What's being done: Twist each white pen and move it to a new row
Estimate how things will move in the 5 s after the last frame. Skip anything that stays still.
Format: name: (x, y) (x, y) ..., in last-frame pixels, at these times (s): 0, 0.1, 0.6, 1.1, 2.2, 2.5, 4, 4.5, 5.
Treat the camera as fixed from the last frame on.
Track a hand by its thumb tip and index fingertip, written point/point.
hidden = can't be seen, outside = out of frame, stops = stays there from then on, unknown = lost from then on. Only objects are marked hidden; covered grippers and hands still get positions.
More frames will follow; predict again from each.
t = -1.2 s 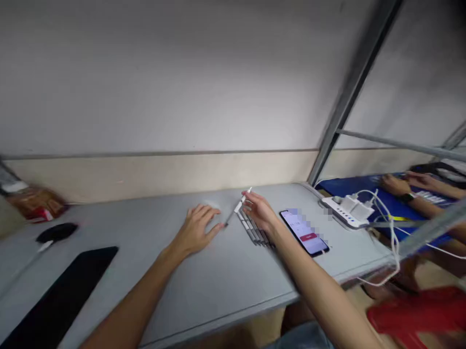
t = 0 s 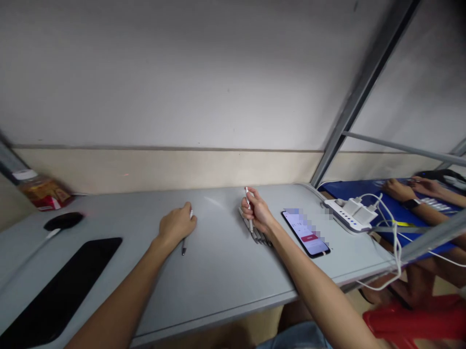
white pen with grey grip: (249, 209) (245, 214) (243, 227) stops
white pen with grey grip: (187, 231) (187, 231) (187, 231) (187, 231) (209, 217) (225, 222) (226, 210) stops
left hand: (193, 215)/(190, 213) (193, 216)/(191, 213) (193, 217)/(192, 214) (193, 217)/(192, 215) (217, 211)/(220, 206) (231, 224)/(231, 222) (219, 215)/(221, 215) (220, 216)/(221, 219) (219, 213)/(217, 221)
right hand: (247, 193)/(246, 192) (241, 197)/(238, 196) (232, 215)/(232, 211) (239, 233)/(236, 213) (233, 219)/(233, 206) (228, 217)/(235, 227) (236, 210)/(235, 209) (237, 213)/(237, 208) (242, 213)/(239, 212)

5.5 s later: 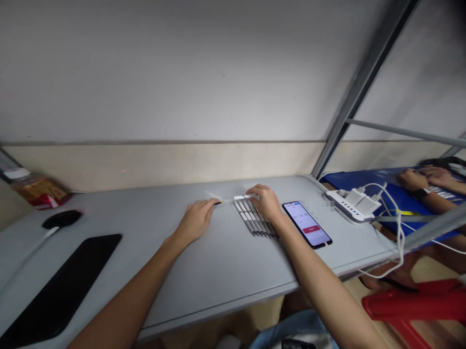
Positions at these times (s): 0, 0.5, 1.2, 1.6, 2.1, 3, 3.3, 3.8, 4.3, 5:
white pen with grey grip: (234, 200) (226, 207) (226, 205) (226, 206) (226, 206) (224, 206) (231, 197) (258, 201) stops
left hand: (215, 207)/(221, 203) (219, 210)/(220, 212) (219, 210)/(220, 211) (219, 209)/(221, 212) (219, 209)/(221, 211) (212, 207)/(215, 214) (221, 207)/(223, 204) (213, 208)/(217, 206) (209, 211)/(214, 208) (199, 209)/(203, 206)
right hand: (253, 198)/(246, 195) (238, 206)/(232, 204) (239, 202)/(241, 208) (239, 204)/(241, 207) (239, 208)/(238, 203) (237, 206)/(241, 216) (243, 191)/(242, 197) (256, 180)/(255, 177) stops

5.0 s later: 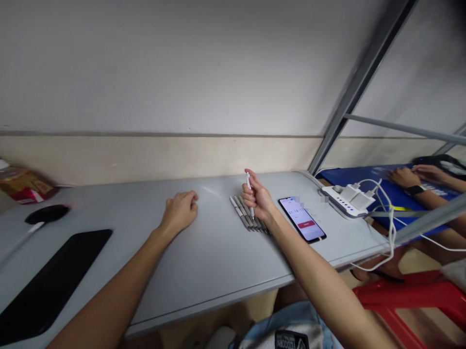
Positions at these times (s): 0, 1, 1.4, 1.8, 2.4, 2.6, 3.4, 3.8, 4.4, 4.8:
white pen with grey grip: (250, 197) (234, 215) stops
right hand: (249, 177)/(247, 173) (224, 206)/(224, 200) (222, 207)/(225, 201) (229, 209)/(227, 202) (232, 207)/(231, 198) (231, 222)/(228, 206) (262, 200)/(258, 196) (264, 205)/(258, 199) (264, 205)/(258, 199) (252, 197)/(258, 192)

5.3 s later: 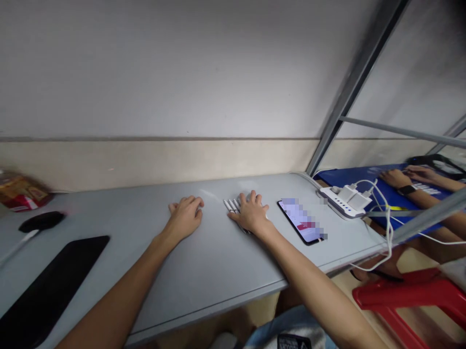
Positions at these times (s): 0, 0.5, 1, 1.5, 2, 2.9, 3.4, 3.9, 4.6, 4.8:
bunch of white pens: (244, 212) (243, 212) (247, 217) (242, 197) (241, 198) (232, 203) (221, 220) (216, 224) stops
left hand: (198, 211)/(202, 209) (198, 211)/(203, 210) (200, 212)/(204, 210) (209, 209)/(213, 208) (211, 212)/(216, 211) (214, 208)/(216, 206) (223, 207)/(221, 205) stops
right hand: (230, 214)/(242, 196) (237, 216)/(232, 199) (239, 221)/(232, 204) (239, 195)/(234, 182) (234, 197)/(239, 173) (224, 208)/(224, 196) (210, 223)/(207, 219) (203, 222)/(203, 217) (205, 222)/(207, 213) (206, 220)/(208, 213)

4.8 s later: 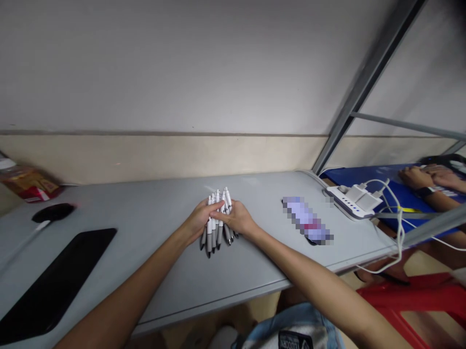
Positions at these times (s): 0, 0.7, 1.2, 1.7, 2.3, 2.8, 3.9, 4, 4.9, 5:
bunch of white pens: (217, 222) (213, 221) (213, 222) (213, 224) (209, 225) (209, 226) (197, 224) (197, 223) (198, 224) (198, 226)
white pen with grey grip: hidden (231, 209) (233, 209) (228, 214) (231, 209) (229, 211) (227, 214) (225, 217) (218, 223) (219, 226)
left hand: (226, 202)/(228, 201) (222, 199)/(223, 200) (224, 202)/(225, 203) (224, 202)/(224, 200) (223, 202)/(215, 197) (220, 201)/(210, 191) (210, 202)/(203, 197) (209, 200)/(202, 195) (202, 197)/(200, 200) (203, 196)/(201, 200)
right hand: (210, 216)/(212, 209) (215, 211)/(216, 217) (215, 216)/(216, 215) (214, 216)/(216, 220) (211, 220)/(219, 219) (210, 217)/(222, 219) (217, 219)/(221, 220) (215, 222)/(217, 221) (207, 233)/(213, 232) (207, 236)/(212, 235)

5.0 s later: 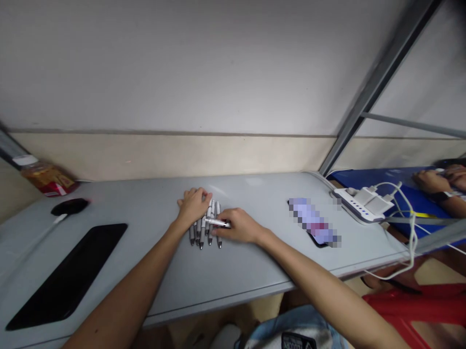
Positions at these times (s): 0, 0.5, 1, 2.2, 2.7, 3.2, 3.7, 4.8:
white pen with grey grip: (225, 224) (224, 225) (223, 229) (225, 227) (223, 228) (225, 215) (238, 193) (232, 199)
left hand: (210, 194)/(207, 198) (214, 198)/(209, 198) (210, 197)/(207, 201) (212, 198)/(209, 202) (208, 203)/(209, 201) (214, 202)/(211, 199) (234, 205)/(233, 206) (223, 201)/(222, 208)
right hand: (213, 234)/(219, 233) (212, 239)/(207, 222) (212, 243)/(208, 229) (215, 241)/(209, 227) (214, 242)/(207, 226) (218, 219)/(214, 215) (248, 184)/(250, 185) (246, 197)/(245, 205)

